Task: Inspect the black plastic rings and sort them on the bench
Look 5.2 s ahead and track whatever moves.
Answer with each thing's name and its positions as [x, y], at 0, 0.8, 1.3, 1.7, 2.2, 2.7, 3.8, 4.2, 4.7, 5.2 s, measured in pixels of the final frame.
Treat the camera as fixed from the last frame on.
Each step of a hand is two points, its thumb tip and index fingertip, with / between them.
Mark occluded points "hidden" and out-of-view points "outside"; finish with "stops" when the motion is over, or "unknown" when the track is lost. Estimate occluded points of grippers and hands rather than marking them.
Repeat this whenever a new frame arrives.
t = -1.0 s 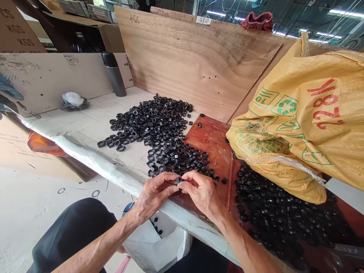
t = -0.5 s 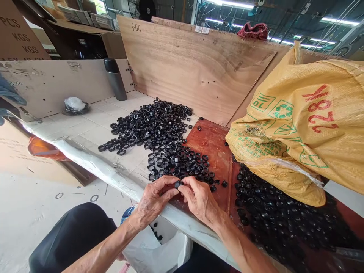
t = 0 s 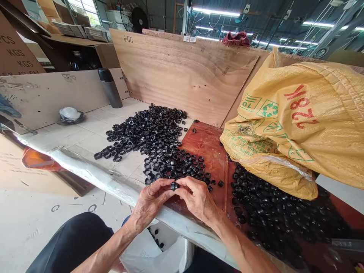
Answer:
black plastic ring: [173, 186] [175, 186] [173, 186] [172, 186] [174, 205] [166, 208] hidden hidden hidden hidden
black plastic ring: hidden hidden hidden hidden hidden hidden [167, 192] [174, 190] stops
left hand: [173, 191]/[175, 183] [174, 191]/[176, 184] [173, 190]/[174, 183] [172, 191]/[174, 184] [167, 215]/[174, 207] [164, 215]/[168, 206] [166, 195]/[166, 188] [172, 196]/[170, 186] [172, 194]/[173, 187] [172, 195]/[174, 188]
right hand: [178, 188]/[176, 187] [178, 189]/[178, 178] [176, 189]/[184, 199] [175, 191]/[183, 197] [176, 199]/[179, 204] [170, 214]/[168, 209] [181, 194]/[181, 191] [177, 193]/[178, 192] [175, 190]/[177, 189] [176, 192]/[176, 185]

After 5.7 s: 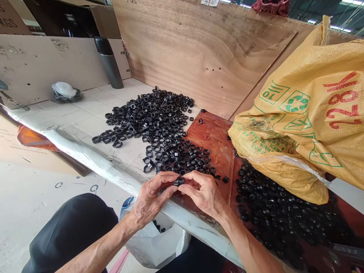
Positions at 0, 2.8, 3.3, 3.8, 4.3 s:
black plastic ring: [179, 181] [185, 180] [179, 180] [180, 180] [183, 188]
left hand: [174, 186]/[178, 180] [181, 188]/[180, 181] [175, 184]/[178, 178] [175, 184]/[179, 179] [175, 195]/[185, 191]
right hand: [180, 186]/[182, 186] [181, 186]/[188, 195] [181, 186]/[180, 183] [182, 185]/[184, 186] [183, 187]/[183, 189]

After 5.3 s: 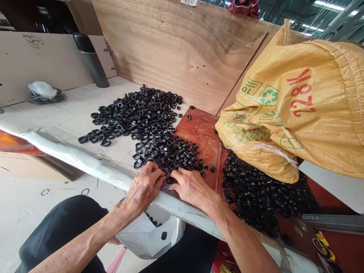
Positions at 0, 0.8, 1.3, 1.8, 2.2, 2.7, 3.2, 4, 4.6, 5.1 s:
black plastic ring: [169, 180] [165, 177] [165, 176] [166, 175] [165, 175] [165, 174] [165, 177] [164, 186] [161, 182] [163, 190]
left hand: [163, 175]/[165, 177] [167, 182]/[164, 173] [165, 181]/[163, 174] [164, 181]/[165, 174] [163, 181]/[165, 175] [163, 179]/[165, 172] [164, 180]/[166, 174] [160, 191]/[163, 187] [162, 185]/[160, 180] [160, 196]/[160, 192]
right hand: [173, 186]/[174, 184] [172, 178]/[165, 172] [171, 176]/[165, 171] [169, 178]/[167, 173] [172, 171]/[172, 183] [167, 179]/[171, 183] [171, 174]/[170, 181] [164, 179]/[165, 189] [162, 189]/[159, 182] [164, 193]/[164, 191]

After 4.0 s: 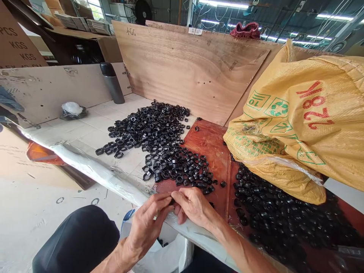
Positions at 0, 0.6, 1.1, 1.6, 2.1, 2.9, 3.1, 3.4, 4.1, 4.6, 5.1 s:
left hand: [168, 206]/[171, 202] [170, 200]/[168, 194] [168, 212]/[168, 207] [173, 227]/[173, 221] [174, 187]/[178, 181] [179, 186]/[176, 180] [181, 187]/[175, 181] [181, 188]/[177, 181] [177, 187]/[178, 182] stops
right hand: [172, 194]/[173, 204] [170, 204]/[167, 196] [172, 209]/[172, 207] [186, 186]/[193, 196] [185, 187]/[183, 185] [186, 180]/[187, 178] [183, 184]/[186, 181] [181, 186]/[180, 181] [181, 188]/[178, 179] [180, 186]/[186, 196] [180, 187]/[181, 183]

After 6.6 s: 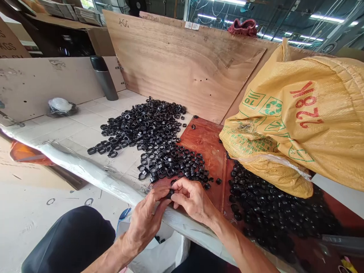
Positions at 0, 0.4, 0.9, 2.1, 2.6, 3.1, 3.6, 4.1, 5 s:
left hand: [166, 199]/[170, 193] [170, 197]/[171, 196] [176, 189]/[178, 183] [177, 188]/[173, 181] [175, 188]/[176, 182] [175, 189]/[176, 183] [175, 186]/[174, 183] [175, 187]/[175, 182] [173, 192]/[176, 188]
right hand: [172, 197]/[171, 193] [196, 197]/[200, 190] [185, 193]/[187, 190] [179, 186]/[178, 180] [180, 183]/[178, 177] [179, 182]/[177, 182] [181, 186]/[175, 183] [179, 184]/[176, 175] [178, 189]/[177, 189]

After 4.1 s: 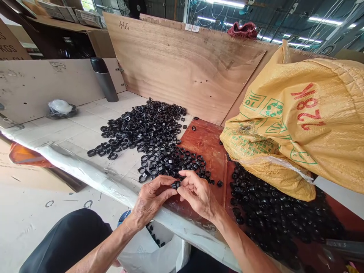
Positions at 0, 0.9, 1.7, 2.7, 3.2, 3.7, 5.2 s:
left hand: [176, 190]/[176, 185] [173, 195]/[176, 191] [173, 198]/[175, 200] [173, 194]/[169, 183] [171, 192]/[173, 185] [172, 193]/[172, 187] [170, 194]/[173, 188]
right hand: [179, 187]/[177, 178] [178, 192]/[178, 192] [182, 194]/[180, 193] [176, 193]/[176, 186] [178, 190]/[174, 186] [177, 191]/[175, 180] [174, 189]/[175, 192]

